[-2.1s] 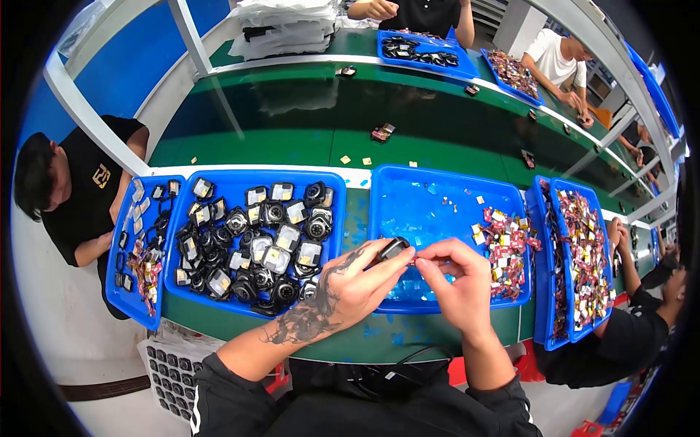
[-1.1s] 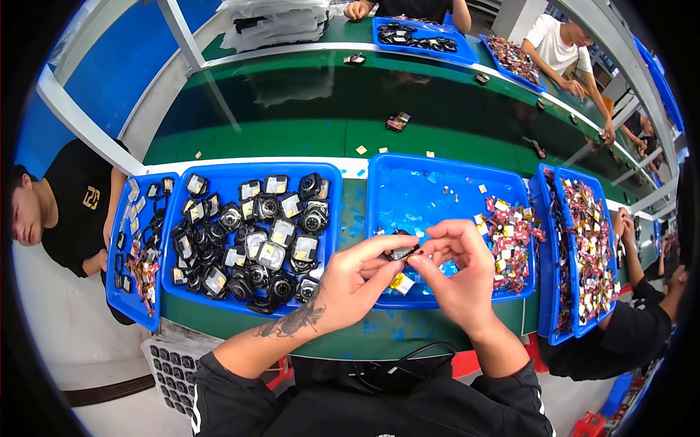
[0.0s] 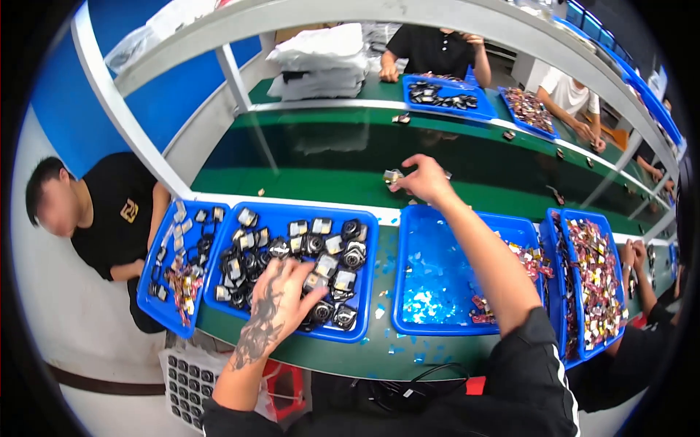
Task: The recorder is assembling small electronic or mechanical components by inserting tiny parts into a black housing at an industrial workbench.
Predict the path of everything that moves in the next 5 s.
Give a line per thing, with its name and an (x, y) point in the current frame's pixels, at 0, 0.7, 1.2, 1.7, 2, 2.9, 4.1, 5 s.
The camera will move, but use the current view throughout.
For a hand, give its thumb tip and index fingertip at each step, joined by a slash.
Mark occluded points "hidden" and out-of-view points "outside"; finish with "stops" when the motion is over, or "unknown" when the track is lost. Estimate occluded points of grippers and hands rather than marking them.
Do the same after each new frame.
black watch housing with circuit board: (394, 179) (421, 189) stops
black watch housing: (325, 267) (350, 267) (413, 284) (421, 278) (418, 278) (413, 280) (427, 274) (426, 276)
red circuit board with battery: hidden hidden hidden (459, 291) (441, 289) (435, 297) (427, 299) (424, 303)
left hand: (319, 290)/(310, 265) (338, 286)/(343, 282) (415, 281)/(417, 267) (441, 308)/(443, 290) (437, 305)/(434, 293) (431, 305)/(430, 296) (420, 296)/(427, 261) (419, 296)/(428, 265)
right hand: (396, 187)/(406, 169) (378, 285)/(372, 282) (464, 278)/(468, 270) (460, 285)/(464, 280) (444, 284)/(448, 281) (439, 292)/(444, 288) (428, 284)/(432, 279) (427, 289)/(432, 286)

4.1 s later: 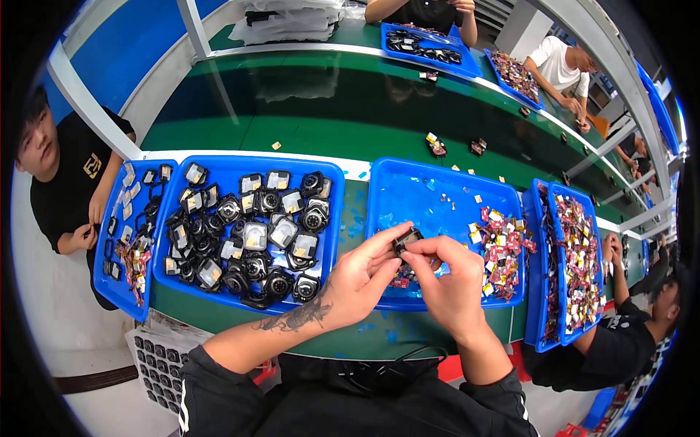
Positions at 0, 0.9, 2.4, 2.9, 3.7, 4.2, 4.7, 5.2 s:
black watch housing: (407, 241) (406, 245) (387, 242) (387, 246) (392, 252) (392, 282) (394, 267) (400, 259)
red circuit board with battery: (407, 272) (403, 276) (409, 263) (408, 261) (409, 272) (416, 290) (402, 290) (401, 277)
left hand: (398, 267)/(406, 226) (397, 267)/(408, 231) (392, 262)/(401, 248) (390, 262)/(401, 248) (396, 274)/(406, 260) (387, 293)/(407, 283) (393, 286)/(399, 275) (403, 282)/(410, 265)
right hand: (409, 254)/(414, 249) (407, 261)/(414, 258) (405, 287)/(409, 257) (418, 270)/(422, 262) (442, 266)/(444, 248) (423, 288)/(420, 284) (419, 279)/(424, 280) (417, 279)/(428, 262)

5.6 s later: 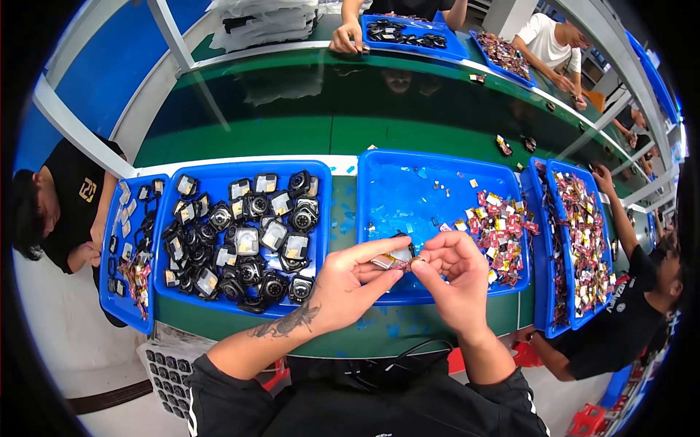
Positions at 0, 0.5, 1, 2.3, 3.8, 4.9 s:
black watch housing: (398, 247) (400, 253) (398, 252) (472, 130) stops
black watch housing: (304, 215) (304, 215) (304, 215) (308, 216) (367, 230) (381, 244)
left hand: (397, 276)/(406, 239) (398, 274)/(395, 226) (399, 270)/(390, 231) (253, 213)/(251, 180) (362, 232)/(363, 211) (401, 271)/(400, 260)
right hand: (415, 263)/(428, 246) (409, 263)/(425, 248) (405, 263)/(419, 238) (313, 220)/(312, 200) (489, 237)/(489, 228) (405, 255)/(408, 249)

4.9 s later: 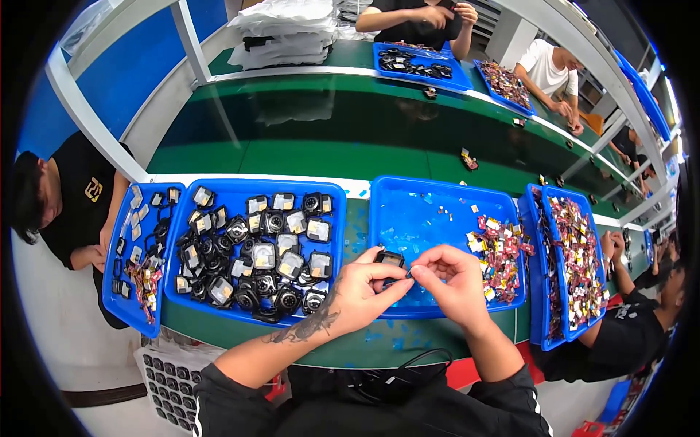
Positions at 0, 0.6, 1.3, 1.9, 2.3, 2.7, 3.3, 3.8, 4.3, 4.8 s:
black watch housing: (390, 261) (385, 255) (389, 258) (395, 270) (391, 242) (417, 257) (423, 266) (412, 253) (421, 263) (426, 276)
red circuit board with battery: (410, 275) (404, 266) (405, 272) (416, 284) (451, 279) (403, 285) (407, 296) (400, 280) (413, 294) (414, 309)
left hand: (407, 286)/(406, 276) (405, 270)/(411, 269) (409, 284)/(413, 272) (414, 291)/(413, 262) (379, 253)/(382, 222) (402, 276)/(411, 247) (405, 285)/(419, 260) (390, 266)/(398, 234) (402, 292)/(418, 271) (401, 302)/(412, 287)
right hand: (412, 271)/(414, 266) (432, 261)/(428, 247) (414, 267)/(412, 257) (421, 288)/(419, 280) (449, 276)/(451, 264) (412, 270)/(414, 263) (417, 275)/(435, 274) (409, 285)/(410, 276) (422, 288)/(418, 283) (422, 299)/(419, 299)

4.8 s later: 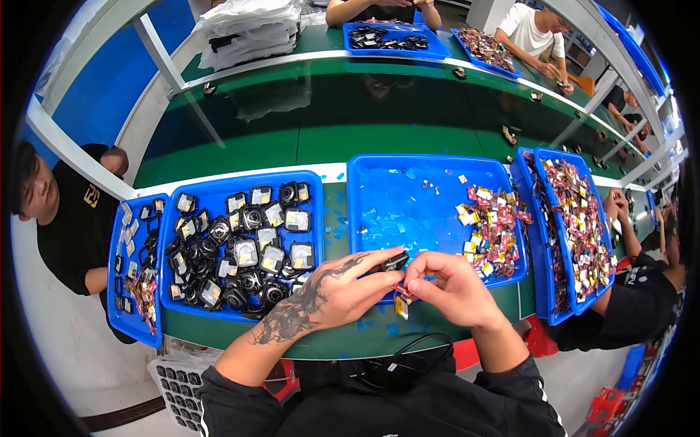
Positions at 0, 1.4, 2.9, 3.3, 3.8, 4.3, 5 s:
black watch housing: (393, 262) (388, 259) (496, 132) stops
black watch housing: hidden hidden (352, 239) (353, 231) (400, 229) (439, 236) (428, 230)
red circuit board with battery: (402, 294) (405, 259) hidden hidden hidden hidden hidden
red circuit board with battery: hidden hidden hidden (496, 236) (478, 259) (460, 272) (452, 259)
left hand: (388, 287)/(397, 271) (391, 275)/(386, 238) (357, 240)/(355, 216) (364, 249)/(373, 239) (423, 272)/(427, 252) (461, 260)/(462, 254) (450, 243)/(452, 245)
right hand: (409, 282)/(407, 282) (396, 271)/(413, 244) (497, 247)/(493, 237) (497, 232)/(502, 226) (488, 258)/(492, 251) (475, 271)/(477, 263) (493, 228)/(495, 219)

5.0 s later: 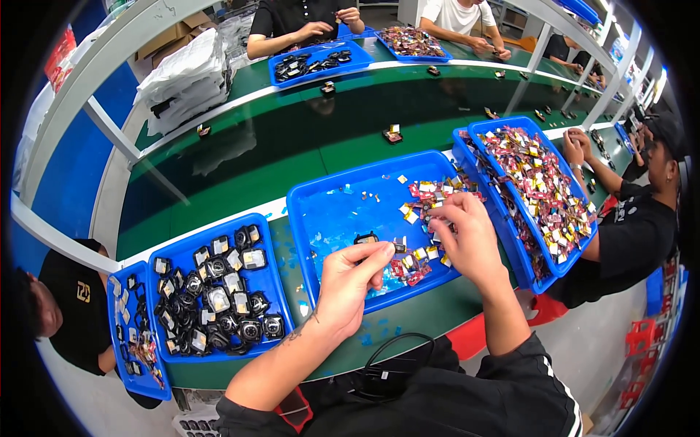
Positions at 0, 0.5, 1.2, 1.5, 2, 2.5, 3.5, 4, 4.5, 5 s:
black watch housing: (366, 241) (358, 251) (325, 255) (317, 253) (316, 260) (309, 263) (320, 263) (315, 263) (324, 269) (318, 276)
red circuit board with battery: (398, 262) (397, 267) (361, 284) (350, 276) (351, 278) (370, 254) hidden hidden hidden hidden
red circuit board with battery: hidden hidden hidden hidden hidden hidden hidden (451, 197) (356, 272) (349, 283)
left hand: (390, 248)/(396, 249) (385, 259)/(382, 246) (353, 263)/(357, 261) (342, 259)/(346, 257) (348, 273)/(346, 261) (343, 276)/(343, 262) (327, 265)/(314, 236) (323, 264)/(312, 240) (350, 287)/(349, 269) (349, 287)/(345, 277)
right hand: (440, 219)/(440, 210) (392, 248)/(392, 253) (415, 227)/(415, 220) (419, 208)/(413, 200) (355, 276)/(362, 252) (375, 255)/(371, 238) outside (452, 201)/(455, 192) (359, 270)/(358, 262) (346, 274)/(345, 270)

